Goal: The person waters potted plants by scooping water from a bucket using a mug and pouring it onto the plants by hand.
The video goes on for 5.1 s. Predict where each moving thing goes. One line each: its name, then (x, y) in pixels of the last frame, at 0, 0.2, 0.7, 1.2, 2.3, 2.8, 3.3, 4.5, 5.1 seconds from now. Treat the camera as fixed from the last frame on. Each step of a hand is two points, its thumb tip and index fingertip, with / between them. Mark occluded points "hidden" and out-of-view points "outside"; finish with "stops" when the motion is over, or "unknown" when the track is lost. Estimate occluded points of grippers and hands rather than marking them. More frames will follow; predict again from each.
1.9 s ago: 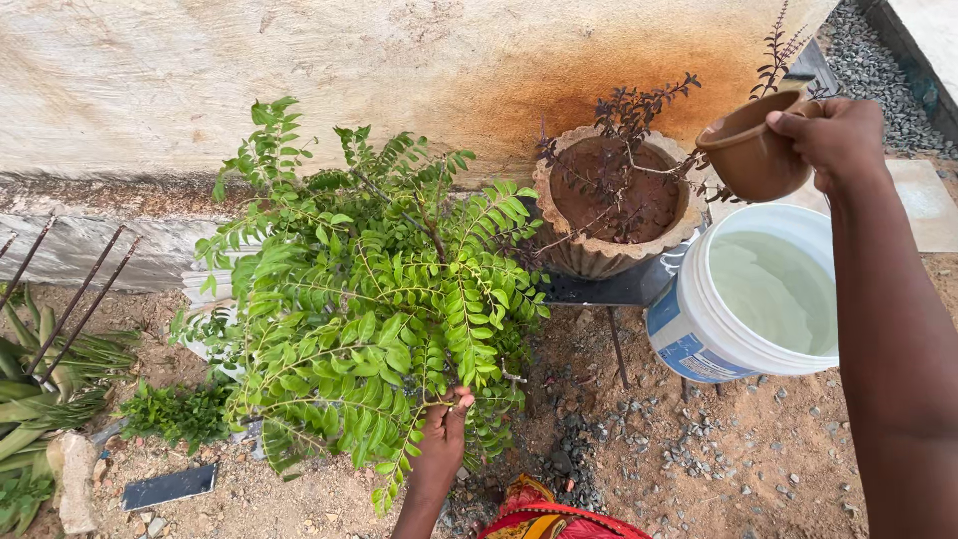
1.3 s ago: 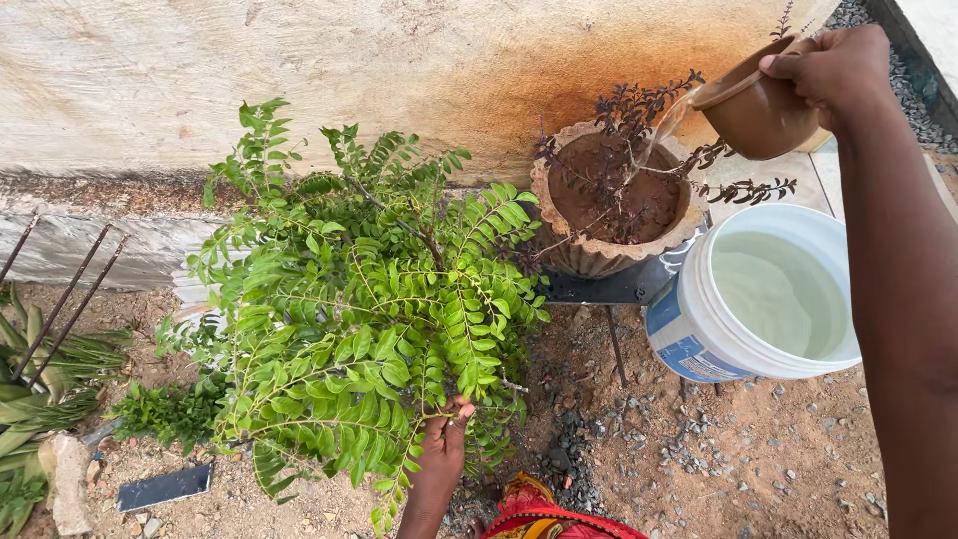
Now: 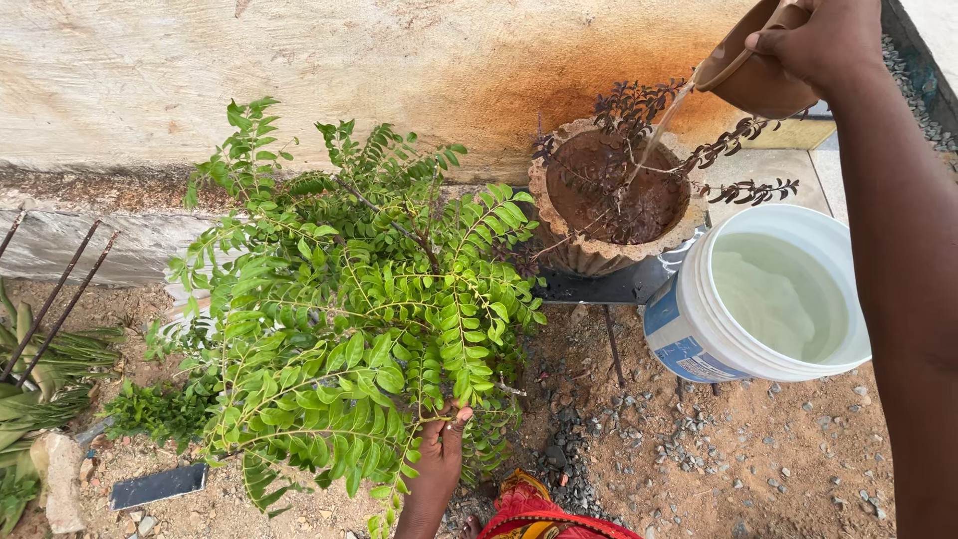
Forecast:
brown plastic mug: (759, 63) (755, 59) (744, 51) (731, 42) (823, 213) (806, 310) (773, 308) (768, 166) (761, 97)
right hand: (758, 48)/(791, 30) (753, 49)/(787, 29) (739, 47)/(773, 13) (732, 41)/(766, 14) (843, 224)/(859, 228) (776, 320)/(793, 319) (769, 306)/(783, 307) (794, 151)/(806, 156) (778, 72)/(795, 76)

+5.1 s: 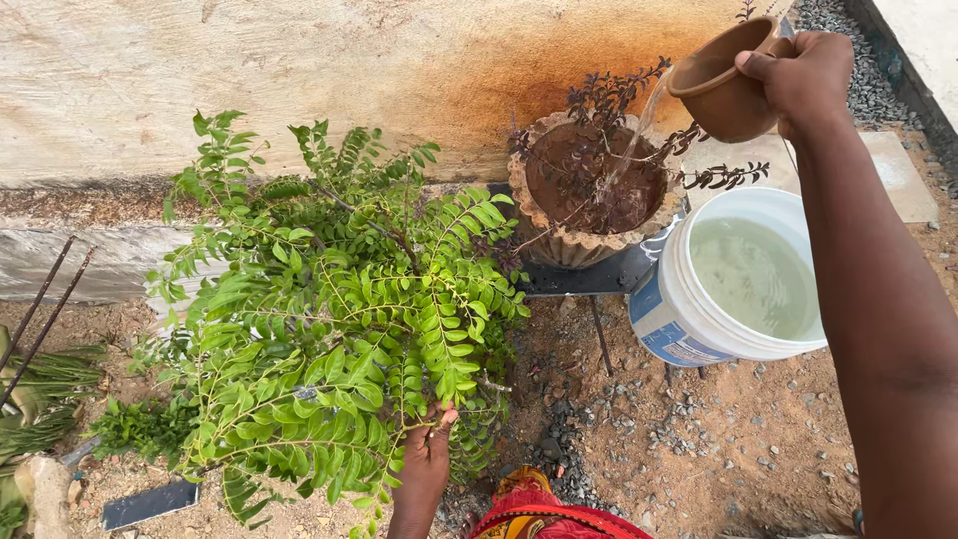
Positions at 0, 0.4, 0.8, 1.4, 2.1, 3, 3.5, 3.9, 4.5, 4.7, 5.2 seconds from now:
brown plastic mug: (729, 85) (722, 69) (724, 59) (721, 50) (726, 37) (727, 19) (728, 8) (824, 57) (783, 306) (754, 302) (813, 290)
left hand: (450, 423)/(454, 413) (450, 423)/(453, 412) (450, 423)/(452, 413) (449, 424)/(452, 412) (450, 423)/(450, 410) (448, 421)/(455, 409) (451, 421)/(455, 409) (450, 420)/(453, 407) (455, 418)/(452, 408) (453, 413)/(453, 403) (473, 398)/(467, 381)
right hand: (744, 60)/(760, 64) (736, 44)/(754, 45) (736, 35)/(758, 24) (730, 34)/(762, 8) (735, 24)/outside (751, 21)/(777, 2) (745, 16)/(751, 28) (819, 103)/(840, 96) (752, 318)/(769, 308) (747, 300)/(764, 293) (835, 309)/(834, 305)

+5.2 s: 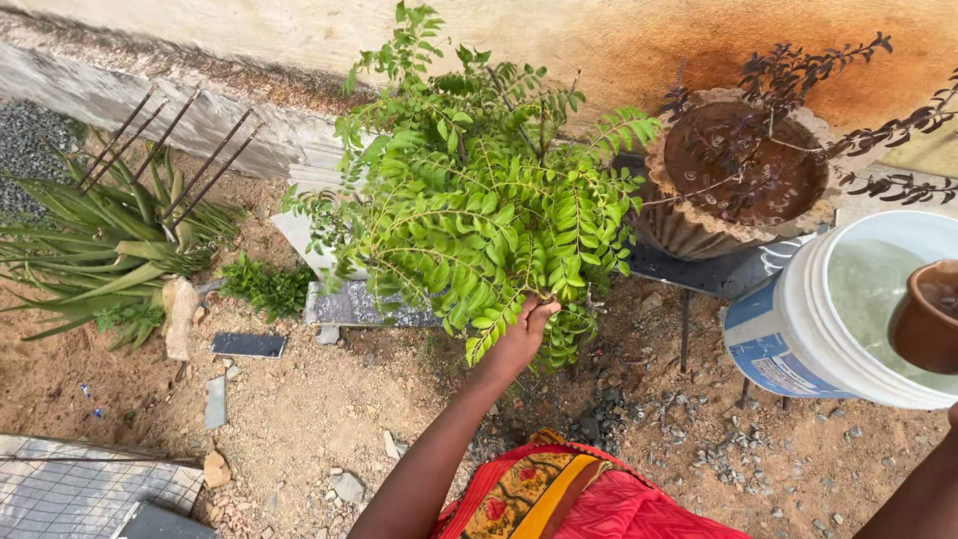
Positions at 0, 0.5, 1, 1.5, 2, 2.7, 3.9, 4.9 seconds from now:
brown plastic mug: (928, 316) (783, 284) (680, 233) (661, 236) (667, 235) (672, 214) (705, 150) (658, 54)
left hand: (551, 305)/(546, 298) (540, 313)/(533, 309) (524, 316)/(527, 306) stops
right hand: (950, 338)/(949, 337) (855, 293)/(858, 311) (712, 216)/(721, 234) (686, 217)/(698, 234) (683, 218)/(695, 234) (690, 197)/(710, 208) (728, 128)/(760, 142) (687, 10)/(717, 32)

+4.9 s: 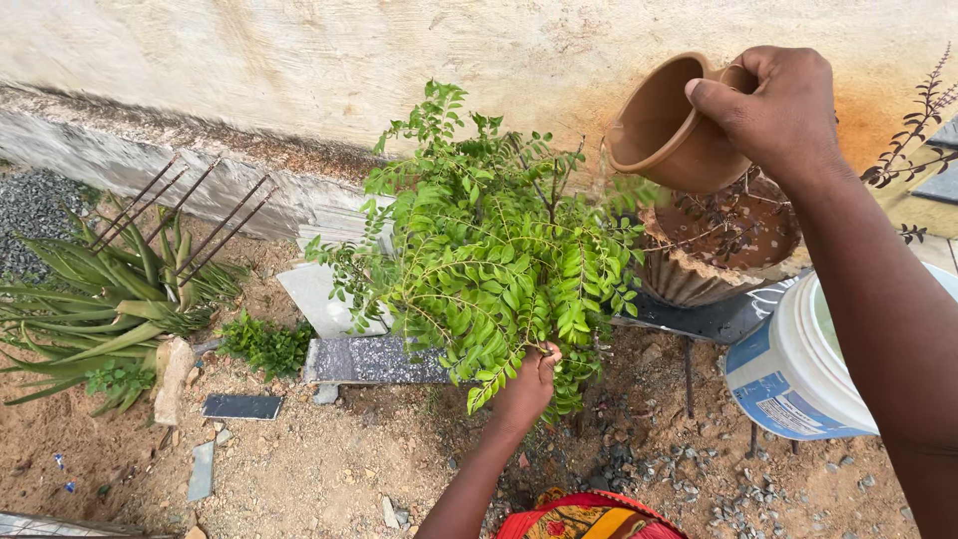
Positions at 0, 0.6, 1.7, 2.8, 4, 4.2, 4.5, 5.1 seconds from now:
brown plastic mug: (675, 124) (641, 136) (605, 121) (592, 125) (603, 122) (598, 122) (598, 120) (587, 114)
left hand: (551, 355)/(550, 351) (561, 364)/(557, 359) (559, 357)/(550, 347) (556, 356)/(547, 352) (554, 359)/(540, 371) (554, 359)/(541, 369) (554, 359)/(540, 370) (559, 362)/(536, 375)
right hand: (700, 90)/(725, 107) (660, 101)/(688, 112) (621, 86)/(649, 90) (606, 87)/(632, 92) (616, 94)/(646, 93) (608, 92)/(639, 91) (606, 91)/(638, 88) (595, 87)/(625, 82)

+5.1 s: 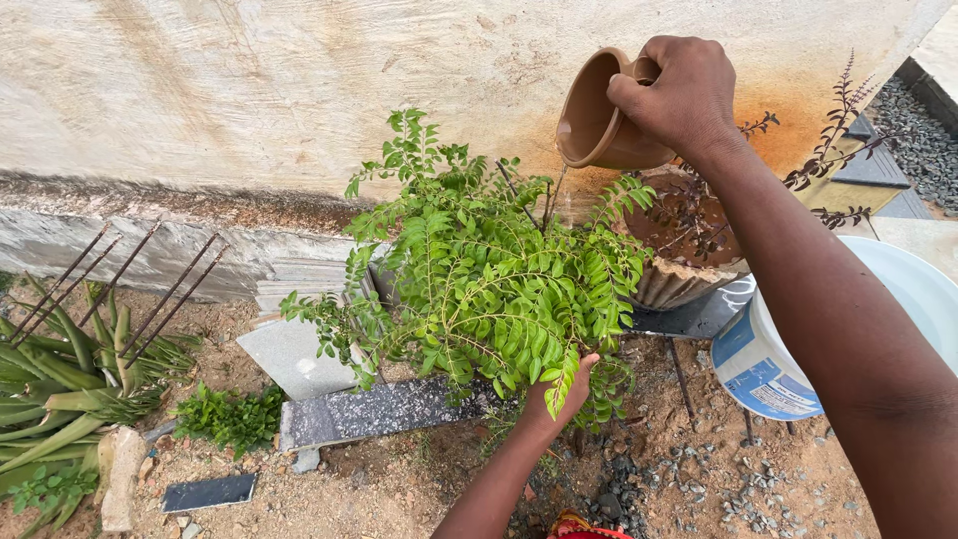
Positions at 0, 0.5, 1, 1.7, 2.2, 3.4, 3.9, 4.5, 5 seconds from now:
brown plastic mug: (614, 111) (610, 112) (626, 115) (637, 121) (634, 134) (558, 117) (576, 104) (585, 92) (589, 83)
left hand: (594, 362)/(571, 380) (594, 358)/(577, 374) (591, 353)/(575, 367) (603, 454)/(596, 442) (589, 112)/(580, 93) (530, 143)/(517, 142) (550, 138)/(532, 133) (565, 128)/(549, 123) (567, 123)/(553, 116)
right hand: (623, 84)/(648, 78) (616, 86)/(645, 82) (637, 89)/(664, 87) (647, 93)/(675, 94) (665, 88)/(681, 98) (624, 330)/(640, 329) (619, 311)/(641, 313) (621, 301)/(642, 295) (625, 301)/(640, 297)

